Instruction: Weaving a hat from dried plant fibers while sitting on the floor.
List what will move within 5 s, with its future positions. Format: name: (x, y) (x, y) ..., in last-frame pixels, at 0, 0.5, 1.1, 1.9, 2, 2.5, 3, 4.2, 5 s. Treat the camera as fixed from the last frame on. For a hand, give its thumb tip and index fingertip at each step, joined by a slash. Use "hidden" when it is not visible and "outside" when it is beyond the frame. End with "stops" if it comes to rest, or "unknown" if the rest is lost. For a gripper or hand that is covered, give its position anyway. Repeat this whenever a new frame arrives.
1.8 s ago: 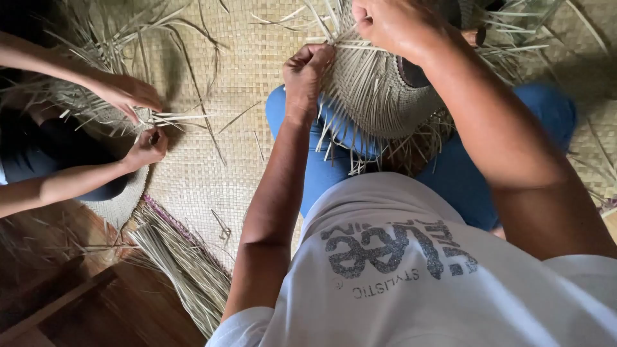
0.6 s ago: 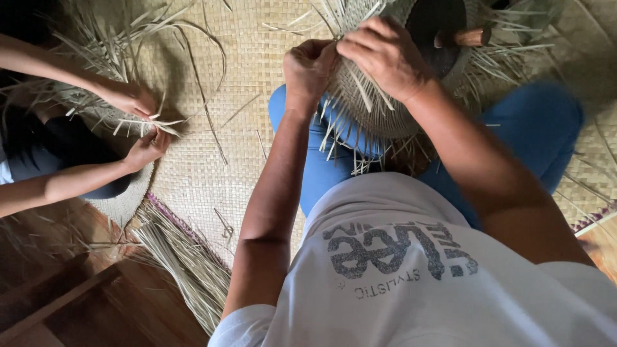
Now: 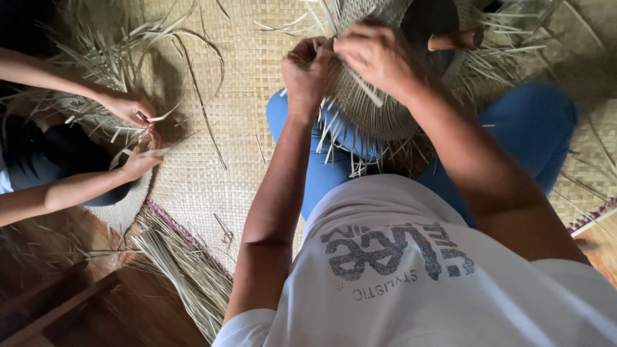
left hand: (328, 48)/(330, 45) (333, 48)/(335, 44) (333, 46)/(332, 44) (321, 49)/(332, 51) (319, 47)/(331, 49) (331, 59)/(330, 61) (333, 54)/(335, 51) (331, 47)/(334, 48) (335, 42)/(336, 45)
right hand: (343, 51)/(339, 51) outside/(341, 4) (355, 56)/(345, 57) (336, 71)/(340, 63) (335, 79)/(340, 71) (352, 40)/(351, 42) (370, 29)/(370, 30) (339, 25)/(342, 40) (346, 51)/(341, 54)

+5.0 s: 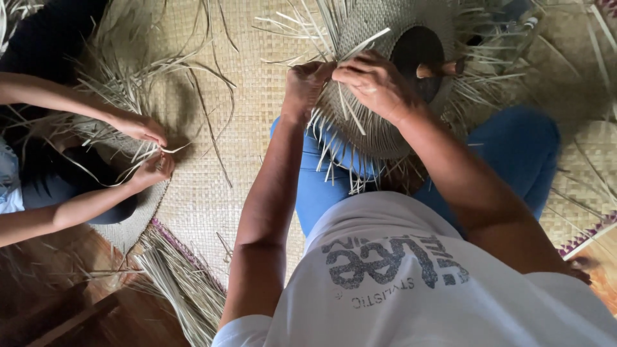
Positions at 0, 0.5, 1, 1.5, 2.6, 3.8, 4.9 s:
left hand: (334, 66)/(335, 69) (332, 70)/(329, 65) (335, 67)/(337, 78) (343, 63)/(334, 72) (340, 94)/(339, 88) (334, 108)/(329, 106) (332, 103)/(334, 97)
right hand: (344, 74)/(339, 77) (335, 53)/(339, 54) (333, 106)/(333, 100) (444, 49)/(442, 71) (338, 89)/(335, 85) (352, 94)/(348, 93) (341, 98)/(338, 99)

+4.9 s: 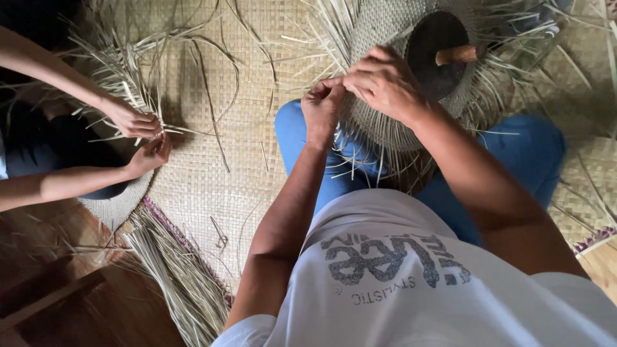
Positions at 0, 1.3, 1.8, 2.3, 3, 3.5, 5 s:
right hand: (349, 83)/(346, 83) (331, 56)/(335, 61) (355, 77)/(350, 82) (349, 71)/(344, 59) (342, 98)/(352, 93) (363, 79)/(353, 83) (351, 83)/(346, 83)

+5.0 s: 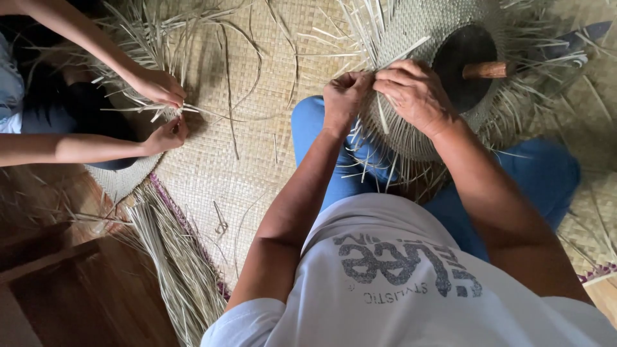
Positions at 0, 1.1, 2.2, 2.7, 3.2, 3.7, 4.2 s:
left hand: (366, 78)/(370, 80) (371, 77)/(372, 78) (371, 73)/(369, 65) (363, 76)/(370, 67) (363, 77)/(365, 80) (369, 84)/(372, 83) (364, 76)/(363, 75)
right hand: (380, 85)/(375, 84) (358, 44)/(369, 53) (379, 63)/(378, 62) (366, 96)/(375, 89) (374, 88)/(375, 89) (388, 60)/(382, 64) (386, 63)/(385, 54)

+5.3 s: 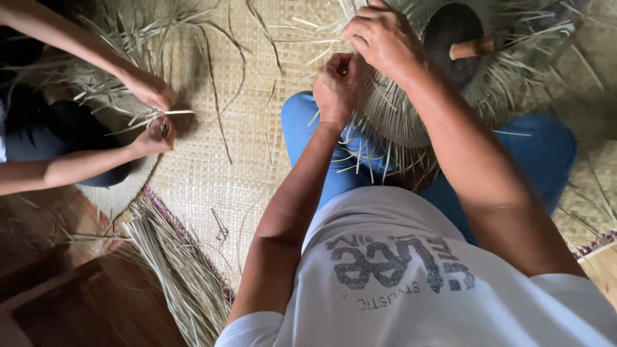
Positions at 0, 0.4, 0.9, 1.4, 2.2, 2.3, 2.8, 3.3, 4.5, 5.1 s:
left hand: (355, 62)/(353, 62) (351, 60)/(354, 57) (356, 59)/(354, 55) (351, 58)/(354, 59) (344, 62)/(343, 55) (342, 58)/(341, 52) (343, 65)/(351, 68) (344, 65)/(349, 64) (351, 61)/(353, 56) (354, 58)/(352, 58)
right hand: (350, 34)/(347, 39) (363, 60)/(361, 64) (348, 24)/(347, 23) (361, 53)/(368, 57) (344, 58)/(348, 68) (338, 85)/(336, 83) (353, 75)/(362, 77) (362, 73)/(360, 72) (350, 42)/(354, 39) (346, 28)/(345, 31)

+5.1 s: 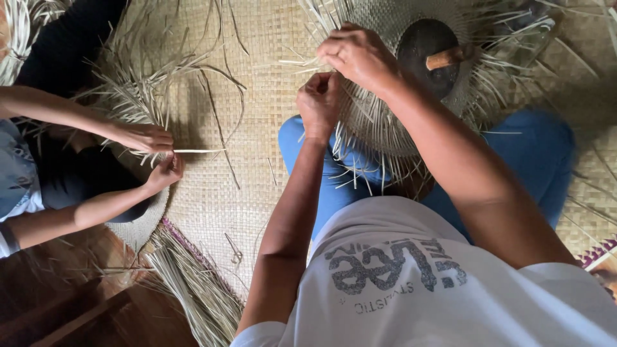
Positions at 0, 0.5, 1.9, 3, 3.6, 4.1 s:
left hand: (334, 79)/(334, 79) (334, 77)/(338, 80) (338, 72)/(338, 63) (333, 79)/(333, 75) (330, 83)/(328, 82) (326, 77)/(328, 78)
right hand: (324, 53)/(323, 56) (342, 60)/(342, 70) (336, 64)/(336, 59) (335, 94)/(342, 88) (348, 66)/(344, 71) (350, 56)/(354, 57)

